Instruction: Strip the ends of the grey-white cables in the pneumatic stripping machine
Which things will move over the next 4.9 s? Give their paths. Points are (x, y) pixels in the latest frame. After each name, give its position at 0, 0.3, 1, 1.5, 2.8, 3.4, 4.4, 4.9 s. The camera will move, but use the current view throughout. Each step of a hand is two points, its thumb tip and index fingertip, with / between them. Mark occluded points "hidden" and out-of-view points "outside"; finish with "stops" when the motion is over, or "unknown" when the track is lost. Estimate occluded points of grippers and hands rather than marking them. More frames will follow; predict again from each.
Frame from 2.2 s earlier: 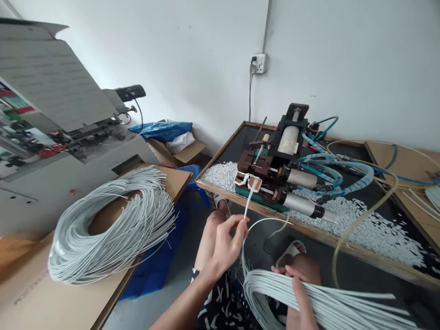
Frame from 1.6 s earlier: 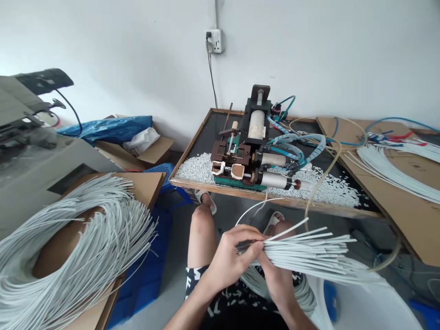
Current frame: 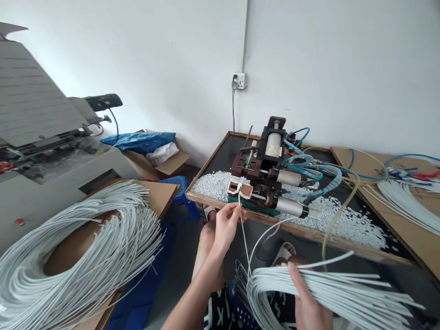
bundle of grey-white cables: (302, 284) (297, 284) (284, 282) (296, 288) (294, 282) (288, 279) (302, 285) (301, 282)
single grey-white cable: hidden (262, 243) (256, 238) (242, 221) (239, 221) hidden hidden hidden
left hand: (243, 205)/(242, 207) (258, 243)/(262, 236) (261, 235)/(262, 247) (247, 205)/(245, 215) (243, 220)/(247, 220) (285, 267)/(293, 271) (245, 196)/(247, 204) (244, 195)/(244, 202)

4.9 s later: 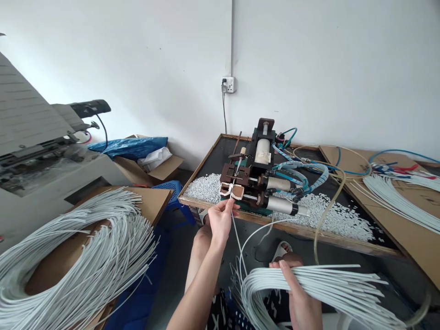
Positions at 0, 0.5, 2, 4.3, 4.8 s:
bundle of grey-white cables: (294, 280) (292, 282) (285, 283) hidden (310, 295)
single grey-white cable: hidden hidden (271, 251) (236, 226) (232, 231)
left hand: (236, 197)/(237, 204) (238, 202)/(238, 207) (271, 252)/(275, 265) (237, 200)/(239, 209) (233, 213)/(237, 222)
right hand: (280, 259)/(277, 266) (280, 261)/(278, 268) (264, 267)/(258, 261) unknown

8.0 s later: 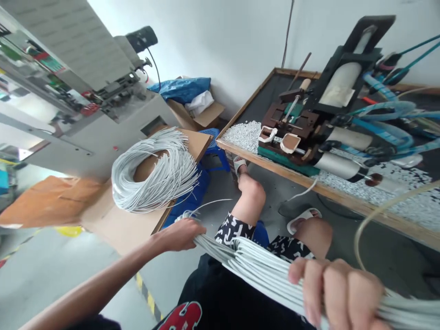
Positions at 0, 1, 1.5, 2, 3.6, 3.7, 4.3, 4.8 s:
bundle of grey-white cables: (296, 284) (298, 231) (286, 242) hidden (268, 210) (266, 210) (283, 220) (295, 235)
single grey-white cable: hidden (295, 214) (255, 161) (253, 161) hidden hidden hidden hidden
single grey-white cable: hidden hidden hidden hidden hidden hidden (249, 202) (253, 176)
left hand: (191, 242)/(195, 243) (298, 218)/(292, 228) (262, 154)/(261, 162) (261, 154)/(261, 162) (259, 200)/(262, 206) (258, 195)/(254, 203) (247, 202)/(245, 208) (257, 175)/(255, 187)

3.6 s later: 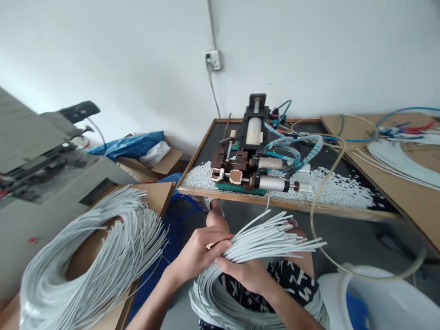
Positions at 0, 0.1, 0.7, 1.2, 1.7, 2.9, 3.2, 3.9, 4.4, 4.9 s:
bundle of grey-white cables: (241, 249) (241, 250) (258, 252) (273, 263) (272, 260) (271, 271) (266, 274) (270, 263) (273, 259) (278, 257)
single grey-white cable: hidden hidden (224, 247) (220, 219) (222, 214) (189, 232) hidden hidden hidden hidden
single grey-white cable: hidden hidden hidden hidden hidden hidden hidden (219, 219) (220, 207) (222, 204)
left hand: (230, 242)/(236, 247) (228, 237)/(229, 247) (222, 248)/(223, 256) (222, 217)/(225, 229) (224, 209)/(227, 218) (192, 236)/(194, 228) (198, 250)/(199, 246) (223, 219)/(225, 223) (226, 203)/(227, 206) (228, 199)/(230, 204)
right hand: (218, 256)/(219, 253) (221, 251)/(220, 251) (249, 244)/(245, 240) (266, 254)/(262, 253) (265, 249)/(263, 249) (260, 266)/(254, 262) (255, 265)/(248, 265) (258, 251)/(255, 256) (267, 247)/(266, 250) (272, 245)/(272, 249)

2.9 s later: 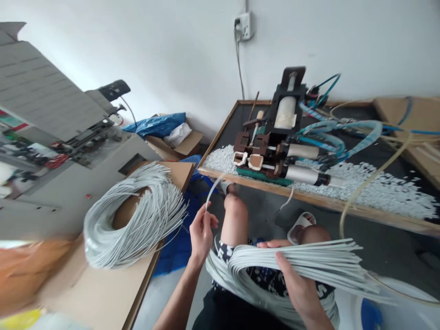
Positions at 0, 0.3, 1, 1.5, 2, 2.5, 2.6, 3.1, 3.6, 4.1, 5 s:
bundle of grey-white cables: (285, 259) (280, 261) (286, 252) (289, 249) (295, 249) (287, 257) (282, 262) (272, 253) (281, 249) (277, 248) hidden
single grey-white cable: hidden hidden (236, 201) (238, 190) (239, 188) (237, 196) (228, 207) hidden hidden hidden hidden
single grey-white cable: hidden hidden hidden hidden hidden hidden hidden hidden (237, 216) (254, 238) (240, 189)
left hand: (208, 213)/(210, 206) (212, 226)/(213, 223) (241, 202)/(242, 206) (244, 187)/(245, 190) (247, 184)/(247, 188) (239, 195)/(243, 197) (226, 206)/(229, 205) (232, 232)/(236, 227) (240, 218)/(246, 226) (253, 239)/(259, 244) (246, 186)/(248, 191)
right hand: (274, 253)/(268, 248) (269, 251)/(262, 249) (274, 238)/(270, 242) (284, 236)/(282, 239) (291, 235)/(289, 239) (282, 244)/(277, 247) (276, 250)/(271, 253) (256, 247)/(257, 249) (265, 238)/(262, 244) (267, 235)/(263, 233) unknown

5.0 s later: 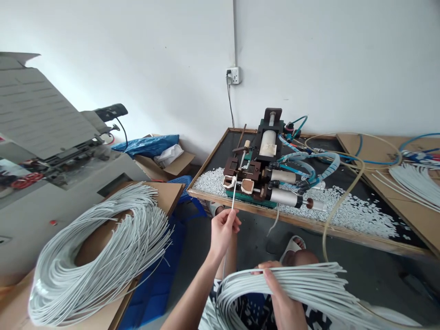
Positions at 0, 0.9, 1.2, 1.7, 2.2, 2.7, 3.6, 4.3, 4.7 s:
bundle of grey-white cables: hidden (276, 278) (275, 276) (266, 278) (252, 269) (264, 274) (270, 268) (255, 284) (257, 289)
single grey-white cable: (232, 212) (233, 209) (233, 208) (209, 225) hidden hidden hidden hidden hidden
single grey-white cable: hidden hidden hidden hidden hidden (229, 224) (231, 202) (208, 231) hidden
left hand: (237, 209)/(239, 214) (237, 203)/(241, 212) (238, 203)/(240, 211) (211, 227)/(215, 228) (224, 251)/(231, 248) (233, 224)/(238, 231) (238, 198)/(238, 207) (211, 228)/(215, 221) (205, 259)/(209, 251)

